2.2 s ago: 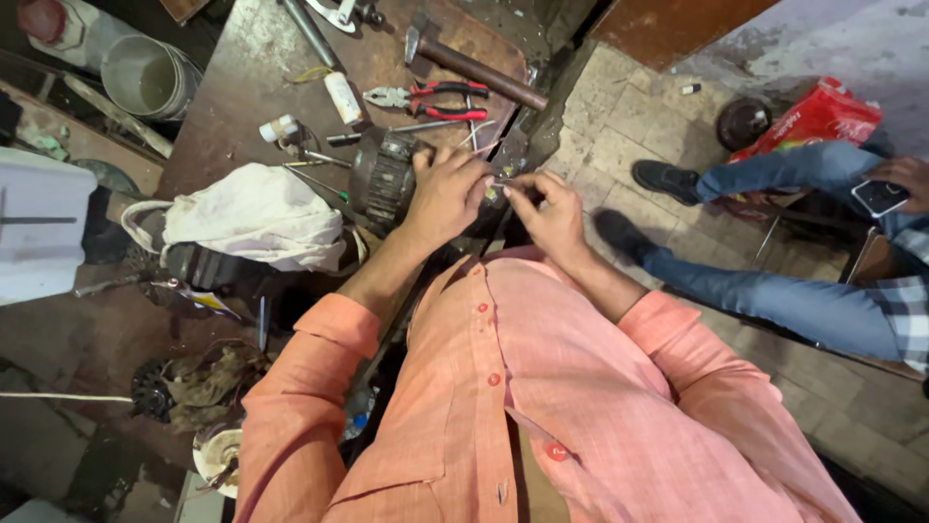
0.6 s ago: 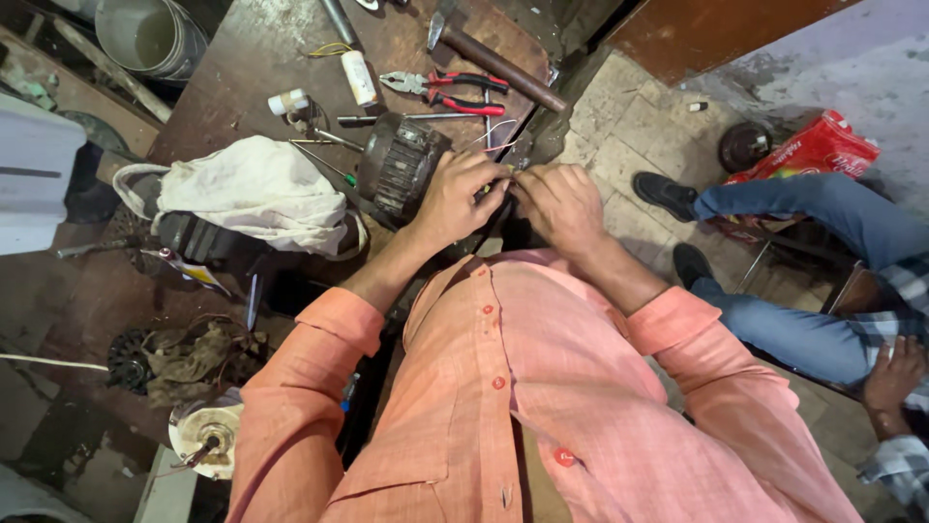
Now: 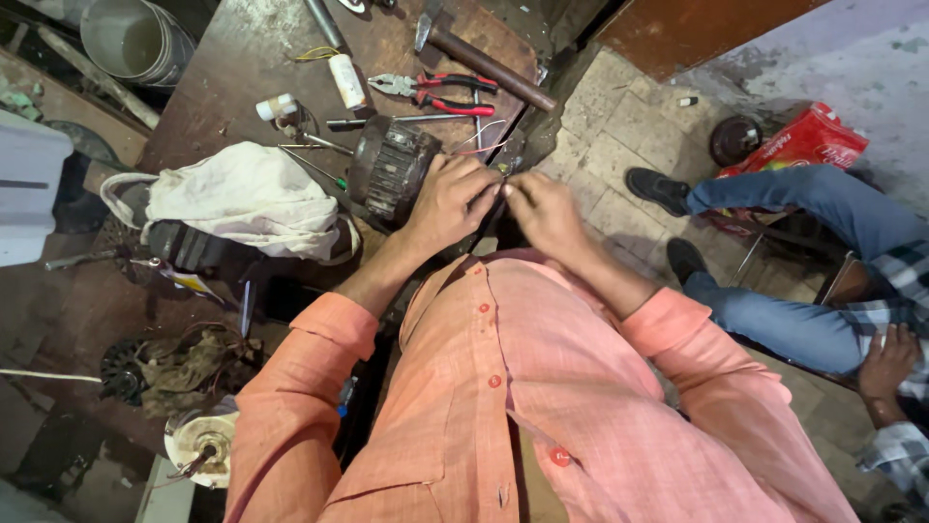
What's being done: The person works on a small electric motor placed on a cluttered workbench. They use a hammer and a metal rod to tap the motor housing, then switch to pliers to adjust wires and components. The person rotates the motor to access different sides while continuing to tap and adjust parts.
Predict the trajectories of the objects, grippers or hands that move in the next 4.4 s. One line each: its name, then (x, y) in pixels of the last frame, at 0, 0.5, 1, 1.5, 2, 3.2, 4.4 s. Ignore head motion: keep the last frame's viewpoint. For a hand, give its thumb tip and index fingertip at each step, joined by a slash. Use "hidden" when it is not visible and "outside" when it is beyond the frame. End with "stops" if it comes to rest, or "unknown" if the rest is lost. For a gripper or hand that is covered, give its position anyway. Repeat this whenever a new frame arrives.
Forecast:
thin motor lead wires: (502, 177) (503, 182) (494, 192) (459, 166) (424, 161) (446, 177) (477, 158)
left hand: (496, 189)/(497, 178) (495, 194)/(498, 185) (488, 199)/(491, 186) (453, 223)/(451, 207) (391, 184)/(392, 155) (434, 189)/(438, 165) (470, 169)/(467, 148)
right hand: (507, 189)/(509, 180) (506, 183)/(505, 203) (504, 196)/(499, 208) (499, 168)/(508, 148) (439, 136)/(429, 122) (451, 179)/(454, 170) (490, 164)/(492, 144)

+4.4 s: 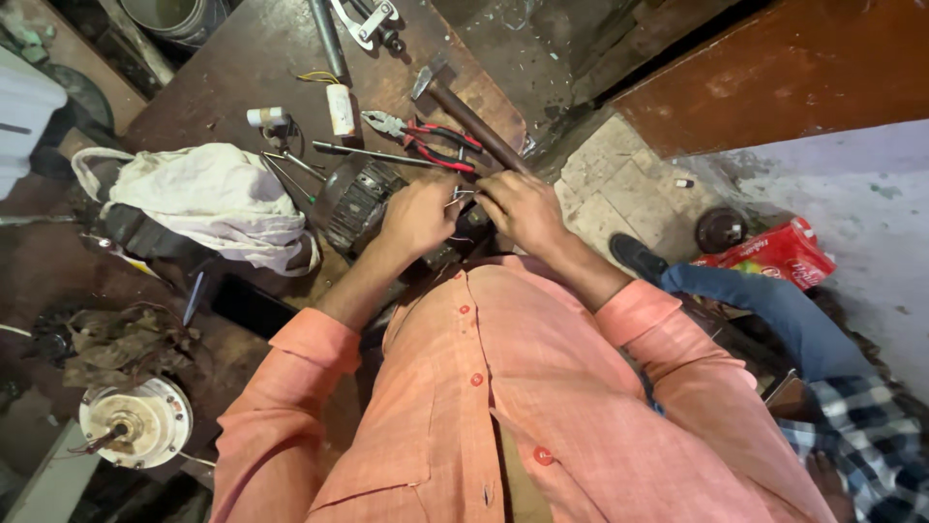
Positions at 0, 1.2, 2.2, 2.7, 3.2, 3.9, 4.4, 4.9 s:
thin motor lead wires: (466, 193) (471, 194) (471, 193) (473, 192) (471, 191) (449, 220) (448, 185) (448, 185)
left hand: (459, 203)/(459, 183) (463, 201)/(464, 192) (459, 200)/(466, 188) (459, 199)/(465, 188) (460, 199)/(464, 188) (396, 136)/(414, 126) (276, 151)/(271, 133) (323, 141)/(331, 139)
right hand: (478, 200)/(481, 183) (477, 205)/(480, 190) (477, 207)/(482, 194) (479, 204)/(484, 193) (479, 206)/(485, 195) (480, 230)/(487, 226) (526, 209)/(525, 218) (515, 234)/(514, 238)

